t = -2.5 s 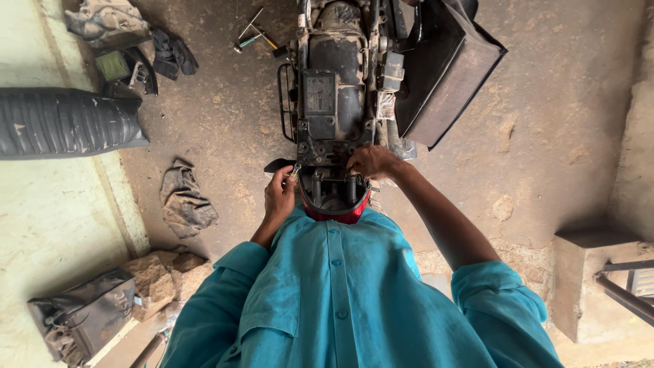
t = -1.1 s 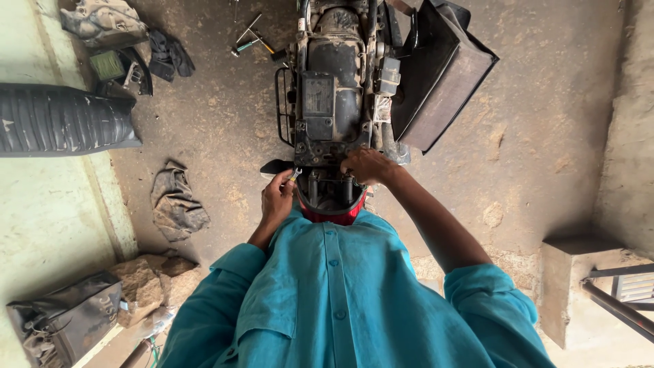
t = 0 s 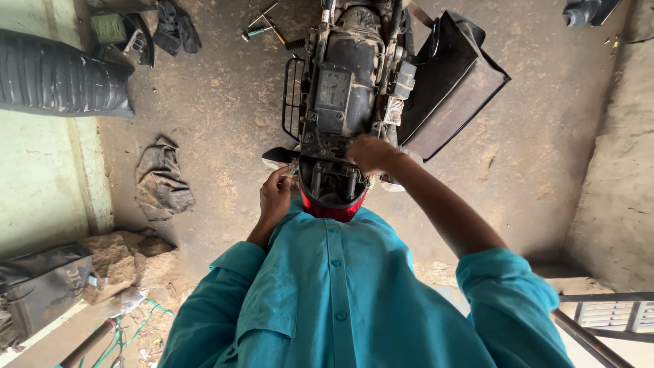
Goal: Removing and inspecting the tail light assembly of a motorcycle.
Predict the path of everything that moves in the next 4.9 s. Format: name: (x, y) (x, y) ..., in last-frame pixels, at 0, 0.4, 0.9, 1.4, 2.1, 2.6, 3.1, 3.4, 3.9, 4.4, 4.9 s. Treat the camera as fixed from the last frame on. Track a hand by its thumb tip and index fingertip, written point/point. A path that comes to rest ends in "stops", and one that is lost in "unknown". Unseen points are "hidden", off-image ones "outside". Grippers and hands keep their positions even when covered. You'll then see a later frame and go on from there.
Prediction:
red and black tail light assembly: (332, 197) (331, 201) (329, 205) (331, 207) (333, 209) (327, 208) (329, 209) (329, 216) (323, 224) (323, 221) (318, 219)
left hand: (289, 179)/(288, 168) (299, 169)/(288, 174) (304, 168)/(307, 170) (305, 173)/(305, 170) (308, 178)/(305, 175) (307, 174)/(306, 170) (306, 177)/(305, 175) (305, 182)/(301, 177) (301, 196)/(299, 193) (304, 190)/(293, 186) (298, 190)/(291, 190)
right hand: (361, 167)/(353, 162) (373, 187)/(372, 191) (352, 193)/(354, 202) (354, 193)/(355, 200) (357, 192)/(355, 202) (354, 191)/(347, 196) (354, 192)/(348, 198) (356, 198)/(351, 208) (346, 214)/(341, 214) (343, 191)/(347, 186) (341, 166)/(331, 165)

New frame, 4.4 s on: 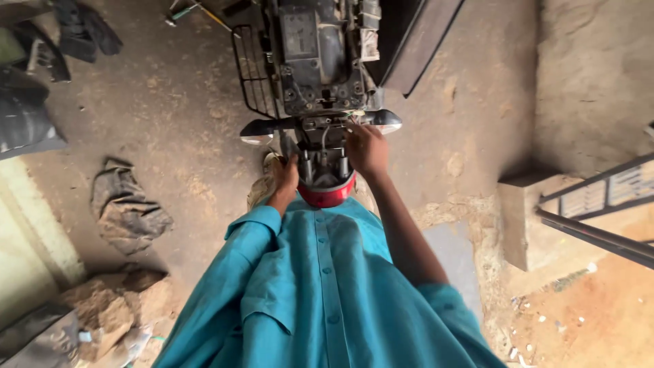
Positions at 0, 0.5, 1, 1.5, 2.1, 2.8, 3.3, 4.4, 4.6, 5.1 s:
red and black tail light assembly: (325, 182) (323, 177) (324, 169) (324, 167) (337, 157) (347, 161) (343, 161) (339, 160) (342, 155) (347, 153)
small spanner with yellow grip: hidden hidden hidden (271, 151) hidden hidden (362, 97) (359, 99) (363, 92) (370, 96)
left hand: (296, 156)/(281, 157) (293, 154)/(283, 158) (289, 148)/(277, 147) (290, 149)/(279, 153) (314, 130)/(300, 124) (373, 118)/(362, 112) (368, 118)/(359, 106) (366, 116)/(359, 103) (370, 110)/(365, 99) (376, 106)/(370, 100)
right hand: (347, 132)/(349, 127) (331, 113)/(320, 116) (342, 114)/(345, 101) (366, 120)/(371, 108) (368, 110)/(372, 119) (370, 109)/(372, 116) (370, 109)/(373, 115) (367, 113)/(375, 117) (372, 109)/(379, 115) (377, 111)/(380, 114)

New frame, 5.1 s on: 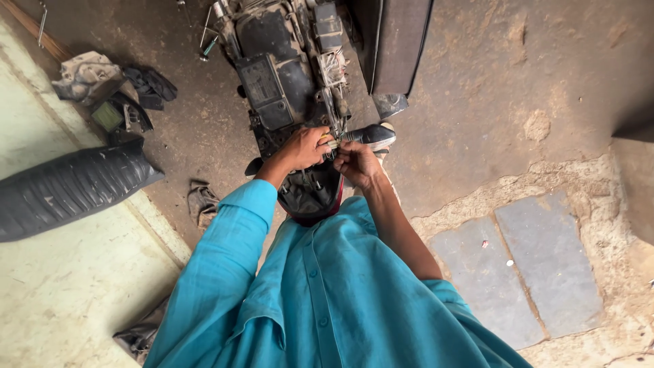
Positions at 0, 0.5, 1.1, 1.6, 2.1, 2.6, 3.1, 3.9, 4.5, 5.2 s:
red and black tail light assembly: (311, 197) (310, 194) (311, 195) (310, 197) (301, 201) (302, 204) (326, 220) (337, 233) (326, 250) (343, 252)
small spanner with yellow grip: (325, 136) (326, 136) (324, 135) (280, 130) (270, 124) (260, 126) (283, 125) (298, 149) (308, 164) (320, 164)
left hand: (330, 147)/(329, 137) (329, 146)/(328, 137) (333, 147)/(323, 141) (302, 137)/(295, 144) (290, 129)/(282, 134) (280, 130)/(272, 134) (296, 134)/(287, 134) (281, 163)/(272, 166) (315, 165)/(311, 174) (327, 166)/(325, 173)
right hand: (344, 143)/(348, 145) (341, 145)/(347, 144) (343, 133)/(347, 143) (351, 133)/(350, 143) (316, 175)/(322, 177) (310, 195)/(325, 190) (335, 209)/(345, 212) (353, 210)/(363, 211) (331, 222)/(339, 221) (341, 223)/(352, 220)

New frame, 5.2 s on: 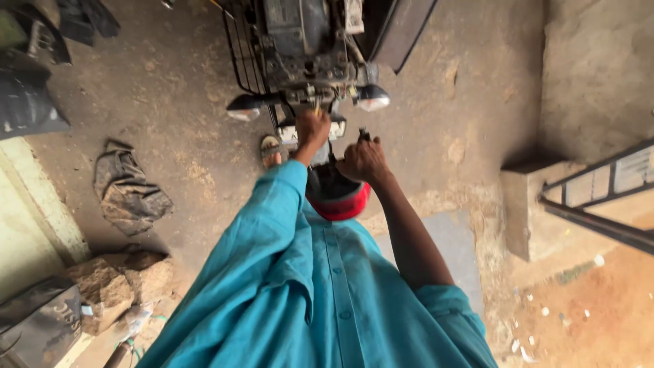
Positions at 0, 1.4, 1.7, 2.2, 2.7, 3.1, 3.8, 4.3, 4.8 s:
red and black tail light assembly: (338, 191) (361, 167) (336, 186) (371, 172) (383, 198) (392, 226) (268, 249) (270, 250) (256, 242)
small metal bolt: hidden hidden hidden hidden hidden hidden hidden (292, 178) (283, 198)
left hand: (325, 111)/(319, 121) (302, 89)/(307, 89) (299, 91)/(304, 92) (297, 93)/(300, 95) (277, 134)/(273, 136) (251, 211)/(251, 225) (270, 258)/(244, 256) (273, 256)/(258, 266) (261, 255)/(250, 257)
right hand: (342, 159)/(353, 158) (361, 141)/(373, 140) (336, 158)/(350, 157) (366, 148)/(375, 146) (390, 179)/(401, 186) (396, 210)/(407, 216) (283, 243)/(286, 239) (293, 184)/(300, 180) (275, 186)/(280, 191)

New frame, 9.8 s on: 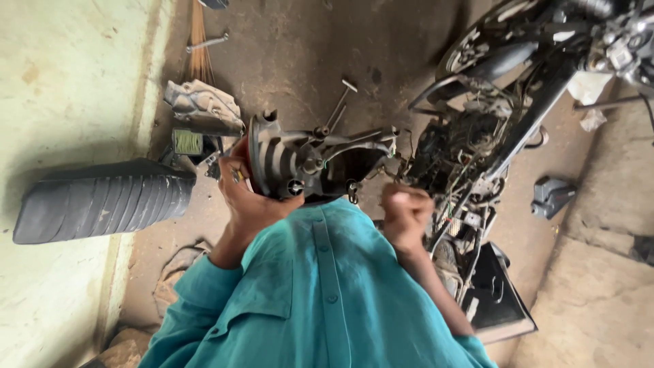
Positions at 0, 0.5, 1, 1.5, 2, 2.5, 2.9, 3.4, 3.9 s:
red and black tail light assembly: (312, 164) (289, 163) (277, 164) (255, 171) (232, 170) (220, 167) (234, 157) (237, 137) (228, 107)
small spanner with yellow grip: (237, 175) (235, 179) (231, 182) (219, 197) (193, 205) (188, 203) (200, 186) (182, 142) (187, 110)
small metal bolt: (353, 189) (333, 178) hidden hidden hidden hidden hidden hidden hidden
left hand: (300, 183)/(249, 161) (289, 180)/(238, 165) (283, 184)/(232, 166) (271, 191)/(211, 179) (250, 183)/(184, 187) (239, 179)/(175, 186) (245, 177)/(181, 160) (229, 138)/(180, 134) (212, 103)/(189, 110)
right hand: (406, 194)/(388, 208) (374, 193)/(368, 188) (305, 182)/(298, 172) (285, 191)/(280, 181) (286, 198)/(293, 188) (271, 184)/(274, 182) (257, 188)/(250, 166) (265, 115)/(272, 90) (237, 93)/(244, 86)

